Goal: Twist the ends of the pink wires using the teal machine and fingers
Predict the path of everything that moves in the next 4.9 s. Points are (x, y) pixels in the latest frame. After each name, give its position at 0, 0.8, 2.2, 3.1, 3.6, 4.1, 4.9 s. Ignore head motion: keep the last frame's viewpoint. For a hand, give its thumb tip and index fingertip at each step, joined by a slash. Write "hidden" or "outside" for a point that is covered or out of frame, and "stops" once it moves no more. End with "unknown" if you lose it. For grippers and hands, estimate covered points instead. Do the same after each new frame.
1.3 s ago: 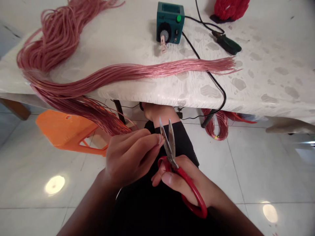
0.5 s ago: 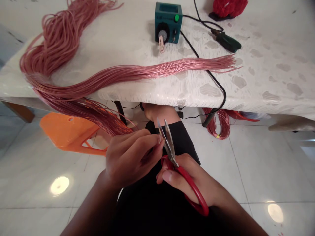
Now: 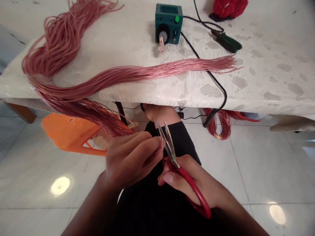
single pink wire: (163, 142) (165, 144) (163, 140) (155, 135) stops
right hand: (161, 176)/(163, 185) (157, 180)/(165, 187) (160, 180)/(163, 184) (157, 180)/(171, 179) (157, 176)/(173, 178) (156, 176)/(172, 178) (158, 176)/(165, 178)

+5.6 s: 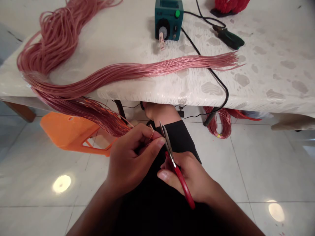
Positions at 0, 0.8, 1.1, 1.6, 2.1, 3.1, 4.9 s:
red-handled scissors: (176, 168) (175, 165) (176, 167) (174, 166) (176, 169) (175, 166) (185, 163)
left hand: (159, 139)/(157, 145) (159, 139)/(156, 145) (158, 139)/(157, 145) (158, 140)/(156, 147) (158, 141)/(156, 147) (160, 141)/(158, 147) (157, 142)/(166, 143)
right hand: (156, 175)/(168, 176) (157, 172)/(172, 175) (158, 173)/(167, 173) (155, 177)/(168, 176) (154, 176)/(167, 174) (153, 171)/(170, 173) (170, 162)/(180, 182)

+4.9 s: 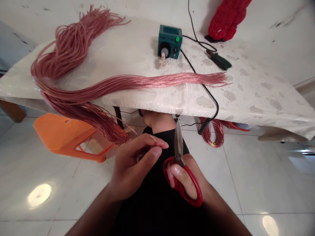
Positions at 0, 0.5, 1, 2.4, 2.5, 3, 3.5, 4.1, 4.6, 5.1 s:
red-handled scissors: (180, 166) (258, 91) (260, 89) (251, 94) stops
single pink wire: (155, 140) (156, 139) (157, 138) (167, 146) (167, 146) (170, 150) (171, 157) (170, 153) (159, 137) (169, 152)
right hand: (167, 166)/(175, 186) (239, 96)/(241, 102) (255, 82)/(261, 81) (175, 149)/(173, 145) (175, 150)/(173, 148) (178, 154)/(178, 157) (189, 148)/(190, 153) (180, 155)/(179, 157) (188, 153)/(188, 157) (175, 151)/(168, 143)

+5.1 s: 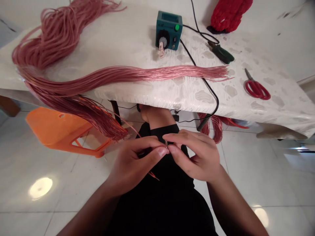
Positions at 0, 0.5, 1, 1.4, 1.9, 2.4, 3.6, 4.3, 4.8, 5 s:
left hand: (165, 148)/(167, 155) (165, 148)/(165, 158) (166, 147)/(168, 156) (162, 147)/(165, 153) (163, 148)/(165, 154) (162, 146)/(165, 152) (164, 152)/(164, 162) (164, 146)/(172, 145) (162, 146)/(170, 142) (163, 147)/(172, 147)
right hand: (170, 147)/(163, 139) (165, 147)/(165, 145) (169, 143)/(171, 150) (173, 144)/(175, 152) (173, 144)/(169, 141) (182, 151)/(170, 145) (168, 155)/(167, 155) (170, 148)/(172, 154) (168, 144)/(171, 151) (169, 144)/(171, 151)

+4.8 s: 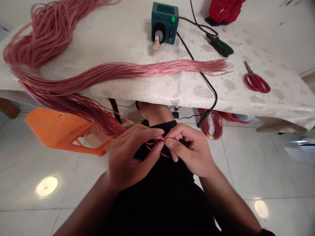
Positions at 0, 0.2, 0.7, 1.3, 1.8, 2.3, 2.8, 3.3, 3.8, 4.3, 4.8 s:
single pink wire: (159, 140) (163, 141) (161, 144) (158, 148) (158, 149) (157, 149) (159, 149) (162, 153) (159, 155) (163, 152) (162, 140)
left hand: (159, 142)/(167, 137) (161, 143)/(169, 142) (160, 144)/(161, 145) (159, 148)/(154, 155) (158, 152)/(156, 157) (156, 152)/(155, 162) (158, 151)/(153, 163) (157, 155)/(157, 161) (156, 157)/(145, 165) (164, 152)/(165, 162) (164, 142)/(164, 151)
right hand: (165, 139)/(168, 146) (166, 139)/(169, 146) (164, 147)/(165, 151) (160, 150)/(157, 152) (162, 149)/(159, 152) (162, 150)/(159, 150) (163, 149)/(160, 153) (174, 147)/(170, 144) (160, 156)/(166, 161) (160, 146)/(165, 151) (167, 130)/(166, 138)

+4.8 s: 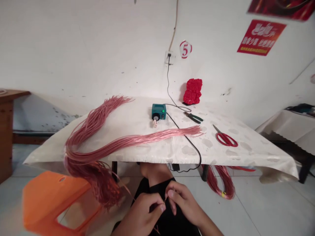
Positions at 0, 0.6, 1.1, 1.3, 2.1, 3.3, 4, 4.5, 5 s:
single pink wire: (164, 201) (165, 191) (154, 133) (155, 127) stops
left hand: (166, 204)/(167, 216) (164, 192)/(164, 202) (154, 133)/(153, 138) (154, 128)/(154, 133) stops
right hand: (167, 189)/(167, 199) (169, 186)/(175, 193) (163, 121)/(158, 118) (160, 122)/(154, 119) (156, 123)/(152, 122) (159, 122)/(153, 122) (158, 122)/(152, 121) (157, 122)/(152, 120) (163, 115)/(160, 112)

